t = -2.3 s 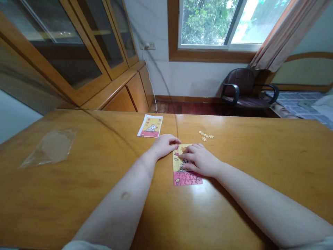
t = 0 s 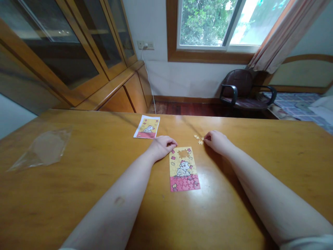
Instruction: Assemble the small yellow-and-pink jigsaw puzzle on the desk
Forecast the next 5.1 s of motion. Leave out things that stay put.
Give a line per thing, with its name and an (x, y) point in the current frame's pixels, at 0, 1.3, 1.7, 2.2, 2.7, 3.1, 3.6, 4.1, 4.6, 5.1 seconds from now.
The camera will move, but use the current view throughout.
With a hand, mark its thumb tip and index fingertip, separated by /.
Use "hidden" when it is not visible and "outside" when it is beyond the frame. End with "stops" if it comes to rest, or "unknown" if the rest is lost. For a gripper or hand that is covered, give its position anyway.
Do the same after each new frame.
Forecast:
small yellow jigsaw piece: (203, 140) (189, 153) (186, 153) (186, 153) (188, 154) (188, 154) (187, 154) (187, 154) hidden hidden
right hand: (206, 140)/(205, 141) (191, 159)/(189, 158) (188, 156)/(186, 156) (188, 153)/(186, 155) (190, 157)/(190, 161) (191, 157)/(191, 159) (190, 157)/(188, 158) (192, 154)/(188, 155) (196, 138)/(198, 138) (196, 141)/(197, 143)

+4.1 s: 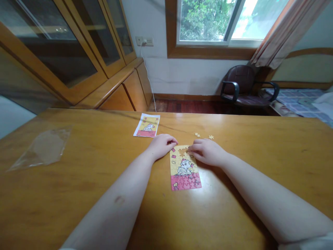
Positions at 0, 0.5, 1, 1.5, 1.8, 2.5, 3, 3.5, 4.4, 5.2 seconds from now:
small yellow jigsaw piece: (197, 135) (197, 135) (196, 138) (196, 141) (195, 140) (193, 143) (182, 147) (182, 147) (180, 151) (181, 151)
right hand: (192, 153)/(189, 153) (197, 136)/(199, 136) (196, 139)/(198, 141) (197, 142)/(200, 142) (196, 140)/(199, 140) (195, 144)/(196, 145) (185, 148)/(184, 148) (186, 150)/(183, 151) (183, 152)/(182, 153) (185, 152)/(184, 153)

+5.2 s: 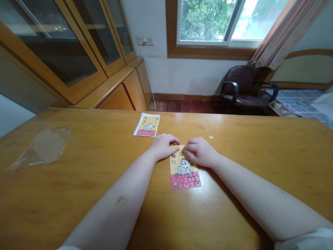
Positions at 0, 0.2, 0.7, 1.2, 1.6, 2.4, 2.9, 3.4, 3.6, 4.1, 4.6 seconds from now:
small yellow jigsaw piece: (211, 137) (211, 137) (211, 137) (210, 137) (209, 142) (200, 144) (189, 144) (185, 147) stops
right hand: (185, 152)/(184, 152) (185, 152)/(184, 154) (185, 153)/(184, 154) (210, 138)/(214, 139) (211, 145)/(210, 145) (203, 149)/(202, 148) (192, 145)/(190, 145) (187, 149)/(185, 150) (186, 150)/(184, 152) stops

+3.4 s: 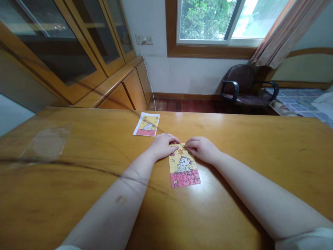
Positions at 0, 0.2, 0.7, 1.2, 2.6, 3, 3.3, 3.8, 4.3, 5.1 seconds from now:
right hand: (187, 148)/(184, 150) (186, 149)/(184, 151) (187, 150)/(183, 152) (187, 151)/(184, 153) (185, 150)/(185, 148) (185, 149)/(187, 149) (185, 148)/(185, 147) (187, 145)/(187, 143) (189, 143)/(187, 143) (189, 148)/(187, 148)

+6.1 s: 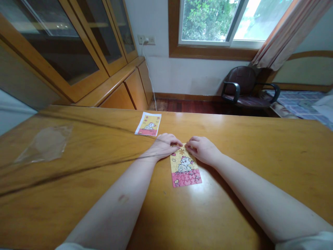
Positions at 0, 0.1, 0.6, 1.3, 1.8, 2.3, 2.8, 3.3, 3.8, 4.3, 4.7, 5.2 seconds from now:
small yellow jigsaw piece: hidden hidden hidden (201, 144) (198, 145) (199, 145) (191, 147) (187, 151) (185, 150) (182, 151) stops
right hand: (187, 148)/(186, 149) (187, 149)/(185, 150) (190, 148)/(188, 148) (202, 145)/(202, 145) (199, 149)/(197, 147) (200, 143)/(197, 142) (194, 149)/(193, 150) (188, 156)/(188, 156) (186, 153)/(186, 153) (183, 154)/(182, 153) (182, 154)/(182, 153) (184, 156)/(182, 156)

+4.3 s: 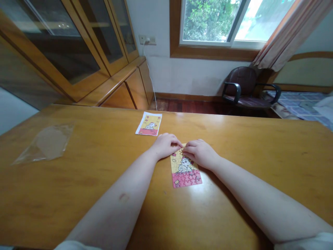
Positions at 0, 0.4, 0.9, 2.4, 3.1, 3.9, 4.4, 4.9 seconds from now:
left hand: (180, 147)/(182, 147) (180, 147)/(182, 147) (180, 147)/(182, 148) (180, 148)/(181, 146) (181, 153)/(182, 147) (181, 156)/(182, 147) stops

